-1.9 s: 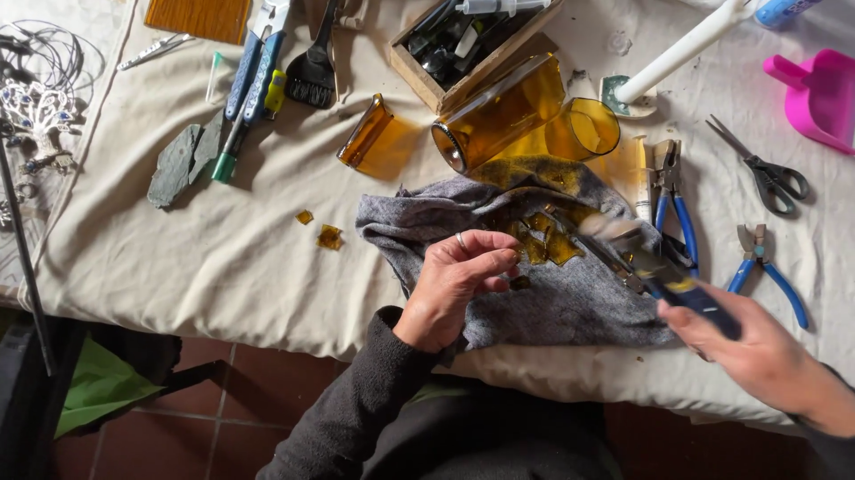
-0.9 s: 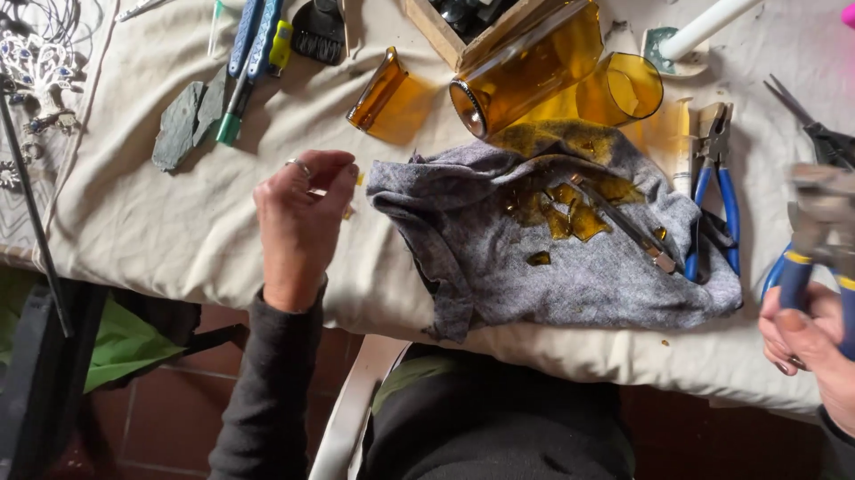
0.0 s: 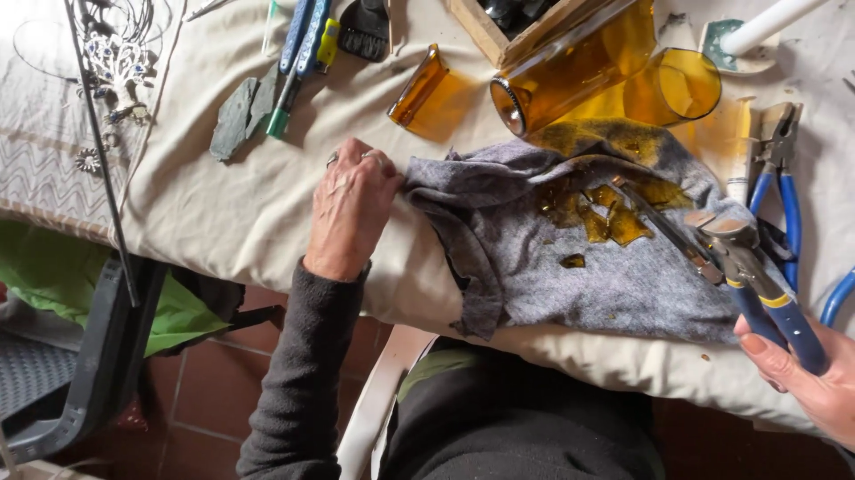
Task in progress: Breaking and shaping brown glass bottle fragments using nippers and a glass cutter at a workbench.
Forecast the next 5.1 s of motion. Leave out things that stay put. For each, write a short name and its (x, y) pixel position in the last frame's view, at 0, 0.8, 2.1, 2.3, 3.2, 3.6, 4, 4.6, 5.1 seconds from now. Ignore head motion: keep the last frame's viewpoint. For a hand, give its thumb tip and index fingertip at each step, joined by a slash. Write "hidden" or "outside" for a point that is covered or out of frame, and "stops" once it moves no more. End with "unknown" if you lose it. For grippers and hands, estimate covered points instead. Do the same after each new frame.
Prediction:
tile nippers with blue and yellow handles: (756, 283) (786, 306) (667, 306) (667, 306) (719, 298) (743, 300) (769, 288) (760, 294) (754, 299)
small amber glass piece: (572, 261) (572, 261) (590, 267) (588, 266) (600, 257) (501, 226) (401, 193) (388, 179) (388, 179)
large amber glass shard: (627, 225) (627, 225) (627, 225) (627, 225) (627, 225) (627, 225) (627, 225) (627, 225) (646, 243)
left hand: (399, 184)/(389, 175) (554, 240)/(574, 227) (590, 275)/(589, 265) (589, 272)/(589, 266) (586, 265)/(598, 258) (576, 261)/(592, 249) (406, 200)/(406, 193) (603, 254)/(607, 243) (635, 241)/(631, 223)
right hand: (756, 344)/(751, 335) (777, 377)/(764, 363) (699, 351)/(720, 317) (700, 352)/(718, 323) (721, 335)/(749, 323) (730, 339)/(750, 337) (754, 335)/(760, 342) (746, 339)/(751, 343) (739, 343)/(746, 345)

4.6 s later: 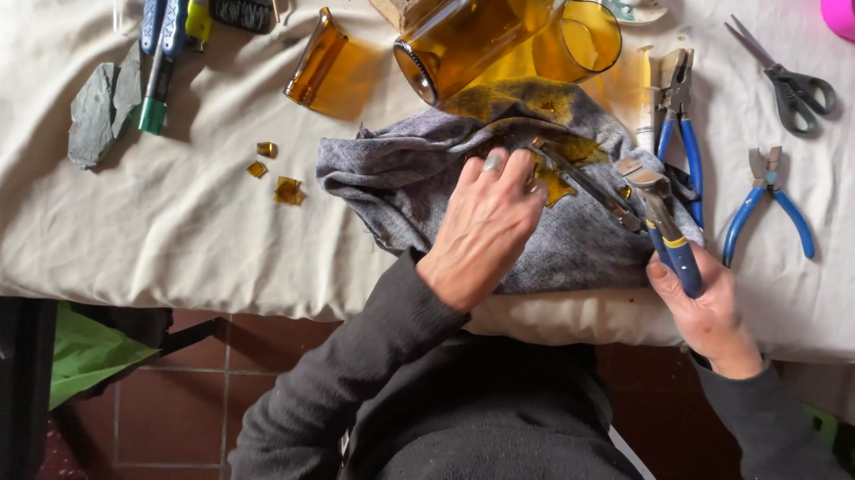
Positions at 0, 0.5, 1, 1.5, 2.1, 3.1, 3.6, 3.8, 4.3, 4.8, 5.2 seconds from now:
tile nippers with blue and yellow handles: (663, 223) (657, 228) (764, 160) (729, 151) stops
pen-style glass cutter: (586, 183) (586, 183) (586, 183) (586, 183) (672, 217) (571, 265) (556, 259) (544, 250) (547, 264) (603, 261) (552, 263)
large amber glass shard: (556, 188) (561, 189) (482, 215) (479, 236) (484, 228) (487, 239) (482, 238) (479, 236) stops
left hand: (522, 204)/(525, 192) (551, 187)/(546, 169) (467, 208)/(463, 204) (463, 263)/(456, 249) (470, 287)/(481, 246) (479, 292)/(475, 278) (477, 289)/(471, 281) (478, 289)/(470, 280) (479, 289)/(471, 284) (474, 286)/(474, 279) (474, 287)/(475, 276)
right hand: (653, 266)/(657, 268) (647, 270)/(653, 271) (734, 219)/(785, 216) (706, 216)/(742, 193) (623, 203)/(639, 212) (637, 256)/(580, 268) (595, 228)/(560, 265) (569, 212)/(547, 258) (557, 223)/(543, 271) (657, 213)/(606, 270) (592, 222)/(559, 268)

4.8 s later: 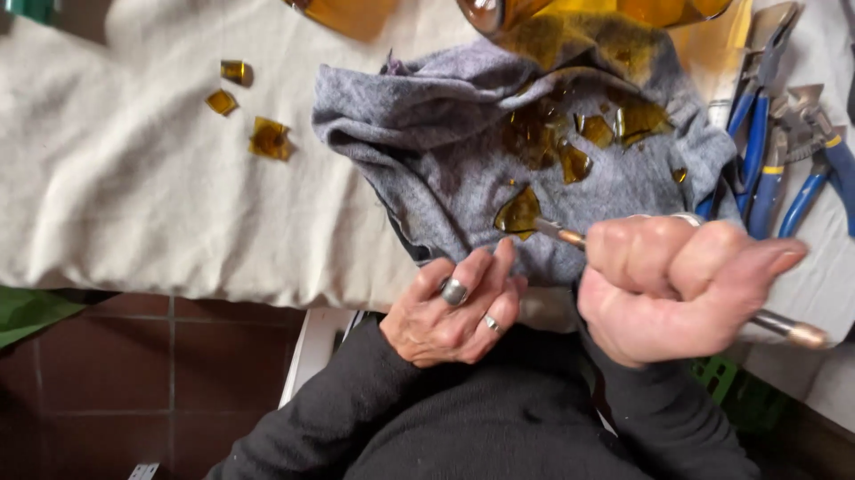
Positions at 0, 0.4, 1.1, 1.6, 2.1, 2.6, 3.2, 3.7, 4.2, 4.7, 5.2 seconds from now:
pen-style glass cutter: (676, 283) (608, 273) (600, 282) (597, 275) (733, 235) (618, 146) stops
blue-handled glass breaking pliers: (755, 93) (755, 93) (755, 93) (755, 93) (755, 93) (755, 93) (755, 93) (764, 71) (841, 172) (652, 265) (591, 260)
large amber glass shard: (518, 213) (518, 221) (519, 221) (517, 222) (516, 205) (543, 181) (581, 147) (541, 166) (521, 165) (519, 179) (517, 170)
left hand: (504, 288)/(508, 281) (503, 288)/(507, 276) (501, 287)/(502, 273) (506, 285)/(502, 272) (508, 258)/(499, 258) (533, 226)/(533, 201) (554, 143)/(569, 107) (538, 188)/(533, 114) (502, 164)/(538, 154) (497, 181)/(506, 181) (496, 177)/(504, 170)
right hand: (786, 252)/(681, 297) (697, 248)/(619, 284) (668, 260)/(603, 288) (637, 238)/(592, 284) (709, 222)/(714, 265) (736, 205)/(765, 197) (745, 184)/(766, 172) (738, 143)/(754, 145) outside/(820, 258) (675, 358)/(661, 375) (608, 366)/(612, 377)

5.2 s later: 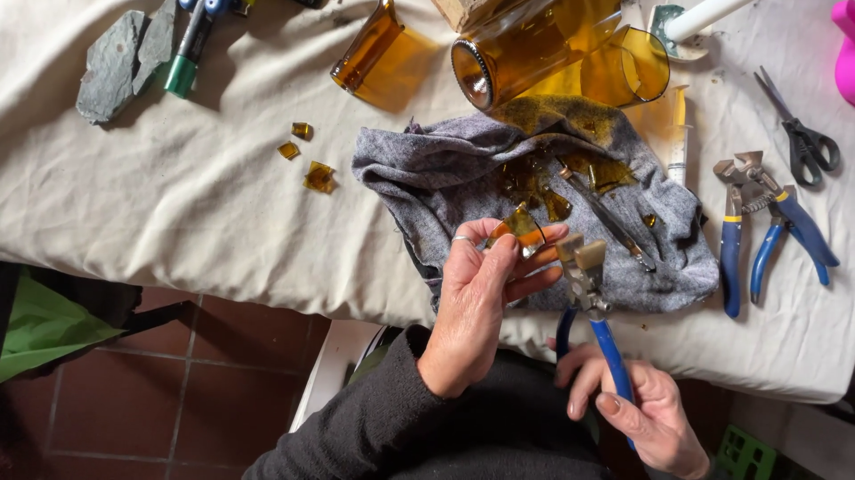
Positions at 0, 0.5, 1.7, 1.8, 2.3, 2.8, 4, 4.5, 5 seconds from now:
blue-handled glass breaking pliers: (590, 309) (578, 324) (570, 285) (570, 282) (566, 281) (566, 281) (570, 293) (571, 293) (655, 270)
large amber glass shard: (520, 231) (532, 232) (519, 229) (520, 227) (516, 227) (516, 226) (520, 231) (521, 229) (506, 246)
left hand: (504, 235)/(510, 231) (514, 239)/(531, 207) (500, 237)/(522, 211) (501, 237)/(521, 212) (498, 237)/(518, 213) (499, 236)/(518, 212) (501, 240)/(522, 215) (508, 239)/(523, 218) (524, 185)/(533, 165)
right hand: (613, 403)/(620, 418) (595, 389)/(572, 354) (581, 320)/(597, 312) (581, 321)/(595, 310) (576, 326)/(584, 310) (577, 329)/(585, 317) (596, 334)/(591, 310) (596, 336)/(593, 332) (657, 314)/(653, 296)

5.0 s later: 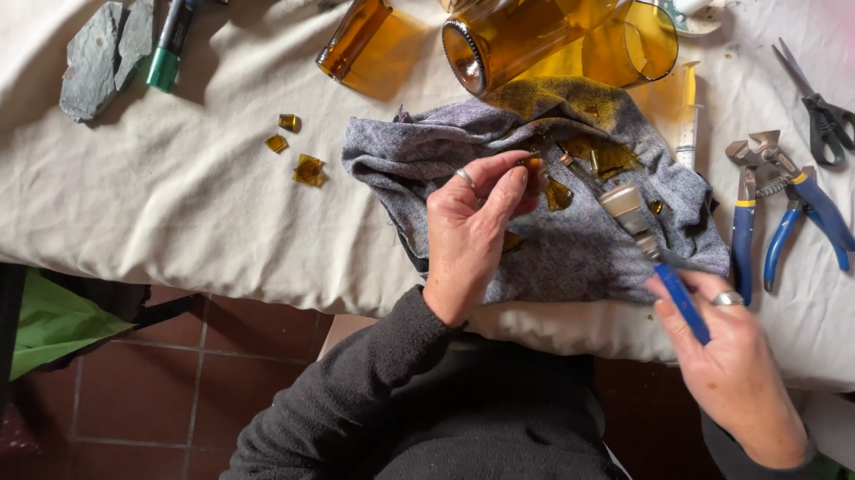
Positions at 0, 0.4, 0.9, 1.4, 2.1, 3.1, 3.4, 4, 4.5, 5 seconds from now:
pen-style glass cutter: (594, 191) (594, 191) (594, 191) (594, 191) (614, 211) (625, 314) (644, 310) (564, 280) (552, 286) (557, 288)
blue-handled glass breaking pliers: (656, 259) (698, 214) (676, 219) stops
large amber glass shard: (512, 241) (512, 241) (512, 241) (512, 241) (512, 241) (512, 241) (512, 241) (491, 244) stops
triangular amber glass fragment: (530, 168) (505, 196) (481, 231) (545, 243) (592, 232) stops
left hand: (518, 174)/(528, 153) (487, 203)/(499, 175) (469, 245)/(458, 222) (486, 256)/(489, 224) (484, 254)/(478, 228) (512, 286)/(516, 260) (506, 299)/(485, 281) (487, 303)/(486, 287) (485, 295)/(484, 283) (483, 295)/(479, 282)
right hand: (658, 303)/(655, 285) (683, 269)/(698, 260) (527, 275)/(527, 238) (536, 255)/(556, 226) (625, 228)/(633, 200) (611, 321)/(615, 319) (771, 364)/(660, 328) (594, 267)/(568, 295) (591, 280)/(556, 299) (592, 282)/(557, 297)

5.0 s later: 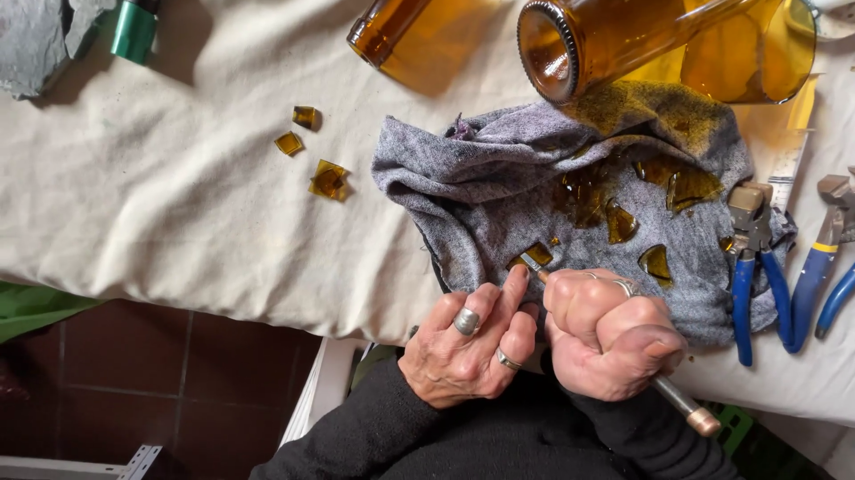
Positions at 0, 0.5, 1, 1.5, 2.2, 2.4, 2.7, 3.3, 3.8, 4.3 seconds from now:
pen-style glass cutter: (619, 344) (657, 356) (683, 222) stops
blue-handled glass breaking pliers: (752, 253) (752, 253) (752, 253) (749, 227) (776, 313) (650, 328) (636, 307) (630, 303) (691, 259) (722, 257)
large amber glass shard: (532, 257) (534, 257) (556, 255) (578, 254) (574, 257) (575, 261) (576, 260) (574, 248) (547, 224) (335, 45)
left hand: (513, 319)/(512, 306) (514, 312)/(513, 312) (536, 271)/(533, 251) (564, 260)/(571, 259) (548, 256)/(567, 254) (551, 265)/(571, 256) (555, 267)/(570, 253) (559, 265)/(569, 253) (539, 220)/(532, 213) (310, 87)/(318, 84)
right hand: (669, 347)/(607, 338) (714, 343)/(645, 357) (662, 277)/(712, 248) (752, 308)/(784, 288) (802, 394)/(760, 385) (689, 398)/(673, 342) (666, 383)/(658, 328) (660, 376)/(655, 339) (693, 331)/(686, 304) (721, 333)/(703, 326)

